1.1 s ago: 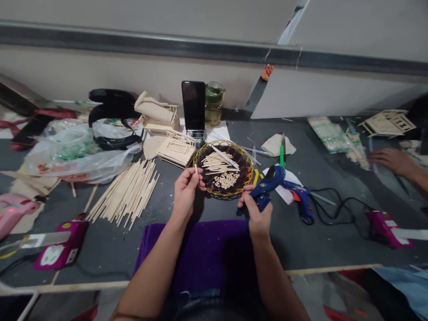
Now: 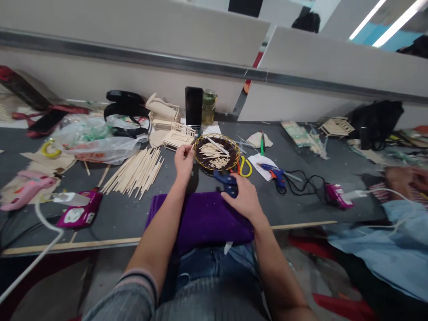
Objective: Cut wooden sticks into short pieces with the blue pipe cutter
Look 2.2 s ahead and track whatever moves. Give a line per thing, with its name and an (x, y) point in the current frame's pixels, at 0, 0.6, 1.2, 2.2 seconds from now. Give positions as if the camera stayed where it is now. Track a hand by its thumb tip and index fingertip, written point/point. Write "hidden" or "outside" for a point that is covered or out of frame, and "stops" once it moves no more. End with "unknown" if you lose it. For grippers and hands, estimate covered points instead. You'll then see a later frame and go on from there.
blue pipe cutter: (228, 183) (235, 174) (212, 195) (235, 123)
left hand: (191, 150)/(191, 148) (196, 150)/(198, 149) (200, 150)/(204, 152) (200, 147)/(204, 144)
right hand: (223, 191)/(229, 176) (227, 176)/(236, 167) (209, 200)/(215, 187) (231, 127)/(237, 124)

